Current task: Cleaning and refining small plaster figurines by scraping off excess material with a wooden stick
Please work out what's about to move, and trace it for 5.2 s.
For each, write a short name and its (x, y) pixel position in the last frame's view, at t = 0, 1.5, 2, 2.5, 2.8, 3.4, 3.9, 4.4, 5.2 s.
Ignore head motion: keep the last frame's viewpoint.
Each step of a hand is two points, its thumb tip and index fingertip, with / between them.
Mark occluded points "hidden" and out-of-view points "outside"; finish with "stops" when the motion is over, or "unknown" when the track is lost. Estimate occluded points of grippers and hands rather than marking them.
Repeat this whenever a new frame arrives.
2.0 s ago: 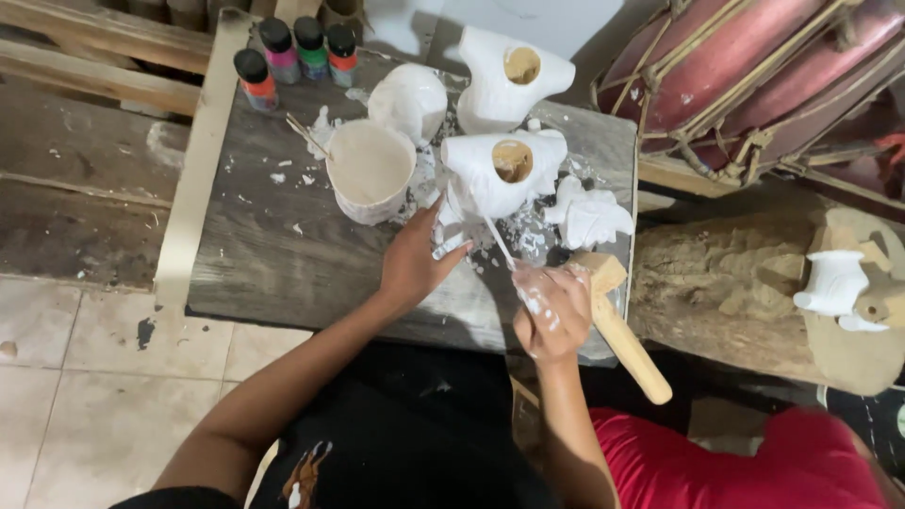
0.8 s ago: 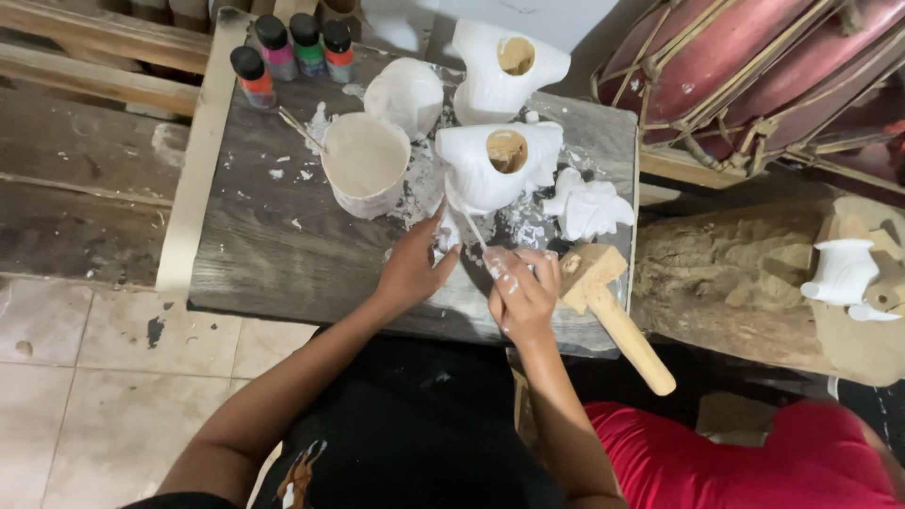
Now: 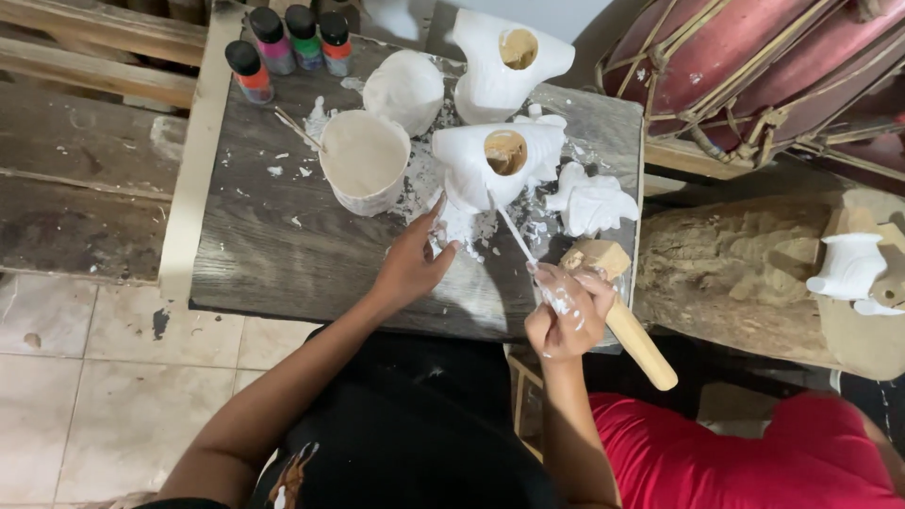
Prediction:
thin paint-coated wooden stick: (515, 233) (508, 229) (523, 223) (496, 223) (485, 230) (500, 228) (506, 231) (491, 228) (503, 232)
right hand: (552, 287)/(533, 278) (550, 281)/(537, 270) (569, 268)/(553, 255) (536, 265)/(521, 258) (520, 269)/(504, 262) (531, 287)/(518, 274) (546, 281)/(532, 273) (528, 277)/(513, 266) (544, 284)/(531, 274)

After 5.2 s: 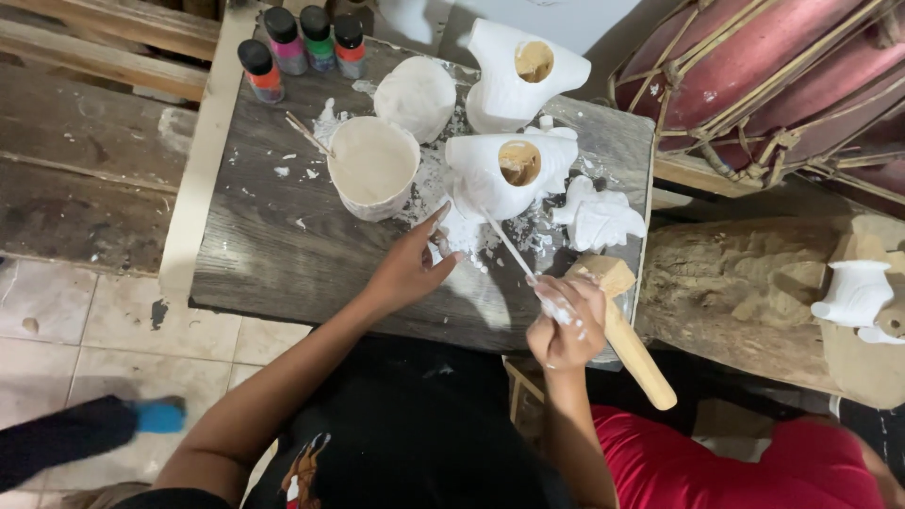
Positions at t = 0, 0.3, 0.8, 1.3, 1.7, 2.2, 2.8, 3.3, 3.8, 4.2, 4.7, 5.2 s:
thin paint-coated wooden stick: (509, 246) (508, 252) (538, 237) (509, 243) (526, 228) (494, 239) (505, 232) (522, 237) (505, 244) (508, 242) (509, 217) (520, 246)
right hand: (549, 300)/(536, 290) (547, 297)/(531, 290) (577, 294)/(565, 278) (546, 290)/(534, 284) (561, 284)/(552, 271) (529, 284)/(518, 277) (536, 279)/(522, 270) (558, 281)/(544, 272) (541, 301)/(530, 290) (541, 282)/(529, 275) (547, 272)/(533, 265) (553, 296)/(545, 284)

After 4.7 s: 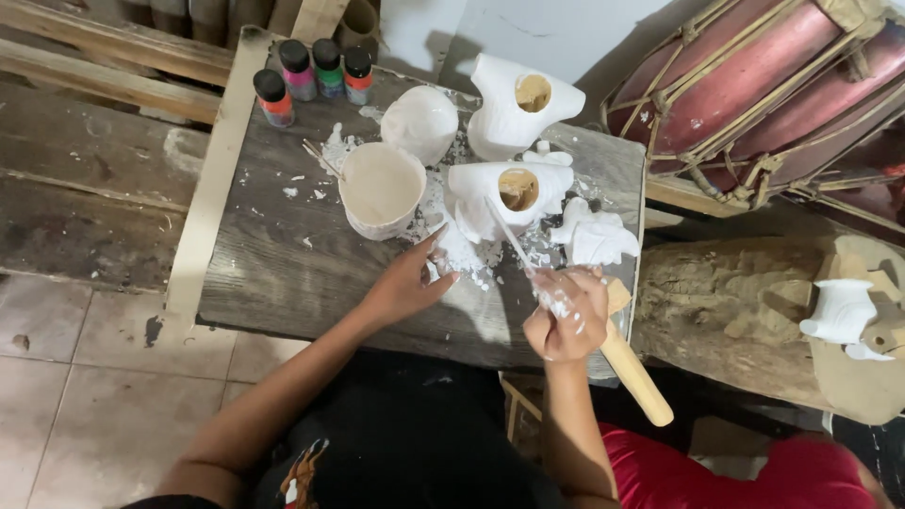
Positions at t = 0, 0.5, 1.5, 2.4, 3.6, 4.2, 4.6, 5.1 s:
thin paint-coated wooden stick: (511, 238) (520, 265) (501, 247) (485, 241) hidden hidden hidden hidden
left hand: (454, 275)/(443, 225) (453, 275)/(441, 225) (451, 275)/(439, 226) (452, 274)/(439, 228) (440, 276)/(424, 235) (435, 276)/(425, 236) stops
right hand: (548, 290)/(534, 284) (553, 313)/(545, 302) (529, 300)/(518, 284) (534, 294)/(518, 282) (524, 199)/(531, 210) (528, 193)/(527, 211) (526, 196)/(512, 206) (536, 208)/(515, 200)

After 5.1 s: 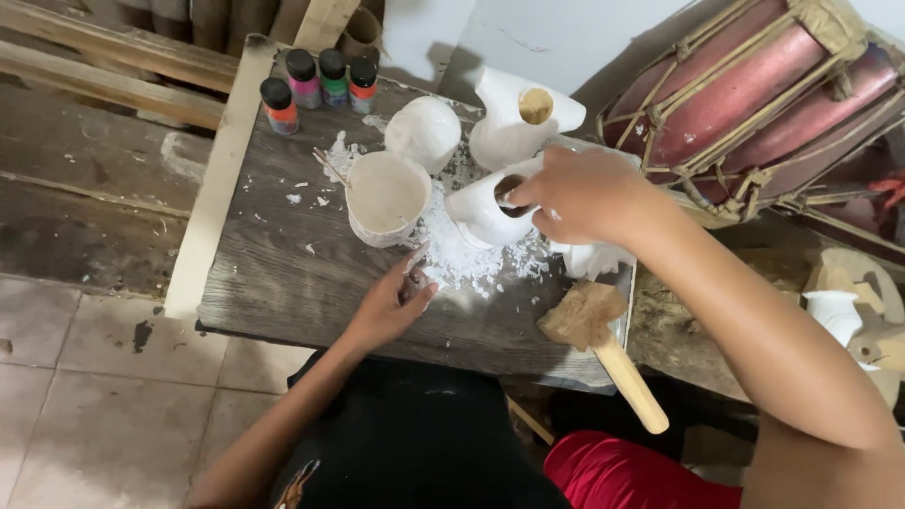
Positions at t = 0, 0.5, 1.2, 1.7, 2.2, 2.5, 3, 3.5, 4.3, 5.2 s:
white torso figurine with neck hole: (498, 205) (511, 208) (514, 197) (513, 211) (498, 199) (492, 198) (495, 200) (491, 198) (497, 208) (508, 209)
left hand: (431, 285)/(424, 247) (446, 272)/(445, 234) (453, 241)/(454, 239) (453, 262)/(458, 263) (459, 258)/(465, 253) (471, 259)/(477, 254) (475, 261)/(478, 251) (471, 261)/(477, 250) (472, 268)/(478, 250) (468, 273)/(474, 263)
right hand: (536, 217)/(515, 210) (565, 199)/(550, 220) (540, 206)/(528, 210) (560, 206)/(526, 210) (551, 197)/(517, 208) (537, 192)/(518, 205) (537, 188)/(508, 198) (525, 192)/(500, 202) (528, 199)/(507, 205) (590, 206)/(554, 180)

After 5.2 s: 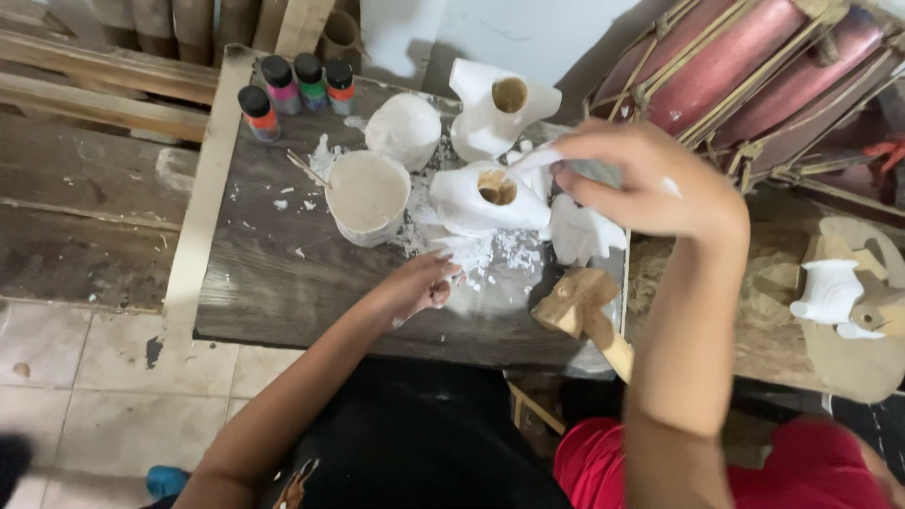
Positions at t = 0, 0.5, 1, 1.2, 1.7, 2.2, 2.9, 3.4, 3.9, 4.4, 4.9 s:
thin paint-coated wooden stick: hidden hidden hidden hidden hidden hidden hidden (447, 221) (475, 237) (483, 244) (463, 240)
left hand: (457, 267)/(464, 257) (466, 273)/(474, 252) (432, 209)/(444, 216) (412, 188)/(406, 184) (381, 170)/(356, 170) (341, 164)/(337, 169) (339, 187)/(326, 190) (346, 196)/(341, 197) (348, 197)/(343, 196) (346, 198)/(343, 197) (361, 200)/(356, 198)
right hand: (563, 190)/(525, 166) (607, 243)/(588, 237) (553, 215)/(529, 245) (499, 211)/(486, 224) (383, 234)/(386, 220) (373, 216)/(385, 217) (348, 239)/(353, 217) (514, 265)/(505, 262) (524, 279)/(517, 276) (531, 295)/(522, 288) (510, 297)/(500, 289)

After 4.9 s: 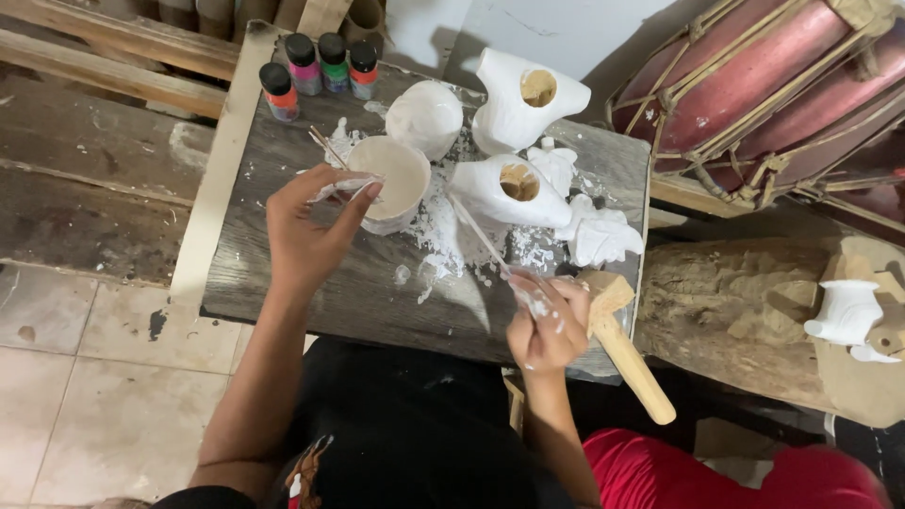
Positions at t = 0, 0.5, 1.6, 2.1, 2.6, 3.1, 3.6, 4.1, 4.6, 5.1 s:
thin paint-coated wooden stick: (479, 233) (493, 235) (498, 244) (439, 222) (449, 224) (459, 226) (529, 254) (536, 255) (524, 258) (524, 251)
left hand: (380, 186)/(375, 183) (384, 186)/(379, 184) (387, 195)/(374, 195) (360, 174)/(370, 190) (361, 196)/(353, 203) (363, 201)/(346, 205) (371, 199)/(356, 205) (378, 200)/(367, 201) (383, 199)/(376, 198) (383, 201)/(379, 198)
right hand: (523, 295)/(513, 286) (540, 301)/(527, 287) (537, 305)/(520, 294) (502, 273)/(484, 261) (385, 209)/(385, 213) (531, 278)/(516, 275) (585, 300)/(572, 295) (590, 305)/(577, 298) (567, 291)/(557, 286) (574, 291)/(563, 288)

